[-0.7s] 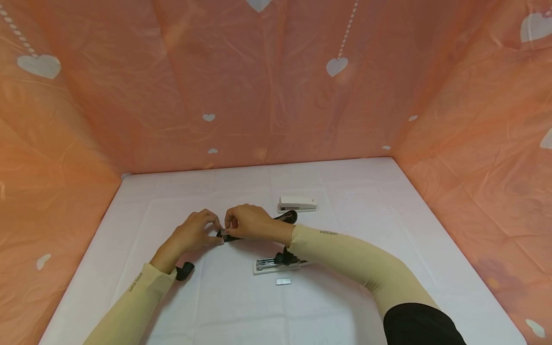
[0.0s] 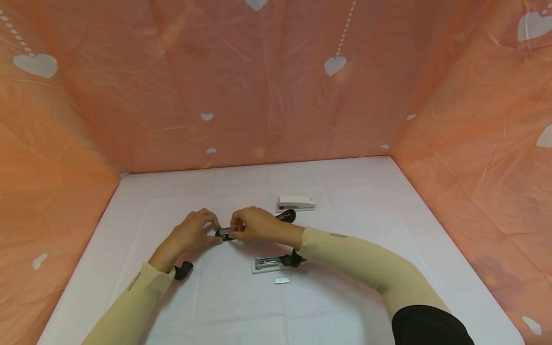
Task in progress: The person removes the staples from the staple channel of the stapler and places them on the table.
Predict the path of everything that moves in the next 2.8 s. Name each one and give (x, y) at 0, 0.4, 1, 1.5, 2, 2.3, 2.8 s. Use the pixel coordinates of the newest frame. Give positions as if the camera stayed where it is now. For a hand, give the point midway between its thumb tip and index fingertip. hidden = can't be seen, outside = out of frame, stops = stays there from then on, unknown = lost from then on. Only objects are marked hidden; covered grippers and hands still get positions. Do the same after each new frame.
short staple strip: (227, 231) hidden hidden hidden hidden (244, 246) (244, 246)
left hand: (217, 238) (217, 238) (217, 238) (216, 239) (217, 238) (219, 237) (228, 217)
right hand: (229, 235) (234, 241) (237, 245) (239, 245) (242, 244) (243, 237) (255, 213)

